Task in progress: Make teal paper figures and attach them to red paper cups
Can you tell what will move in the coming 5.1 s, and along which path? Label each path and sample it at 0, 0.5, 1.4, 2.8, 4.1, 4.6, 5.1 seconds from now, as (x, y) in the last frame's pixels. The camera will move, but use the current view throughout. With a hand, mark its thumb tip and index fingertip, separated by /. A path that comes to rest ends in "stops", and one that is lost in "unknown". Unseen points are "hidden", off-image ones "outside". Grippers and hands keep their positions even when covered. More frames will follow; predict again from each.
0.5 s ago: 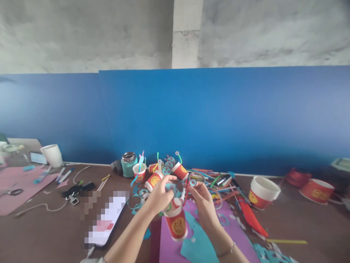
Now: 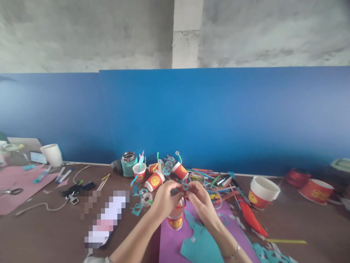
red paper cup with straw: (175, 216) (175, 216) (175, 217) (175, 221) (179, 210) (181, 211) (183, 205)
thin roll of tape: (215, 200) (215, 200) (215, 200) (215, 200) hidden (198, 185) (192, 180)
left hand: (182, 193)/(186, 189) (180, 194)/(185, 191) (184, 192)/(185, 195) (185, 190)/(186, 187) (186, 206)/(187, 189) (188, 201)/(191, 187) (189, 199)/(194, 186)
right hand: (186, 190)/(187, 191) (187, 189)/(190, 194) (187, 192)/(187, 198) (185, 200)/(186, 206) (209, 196)/(206, 198) (202, 193)/(200, 196) (193, 188)/(193, 193)

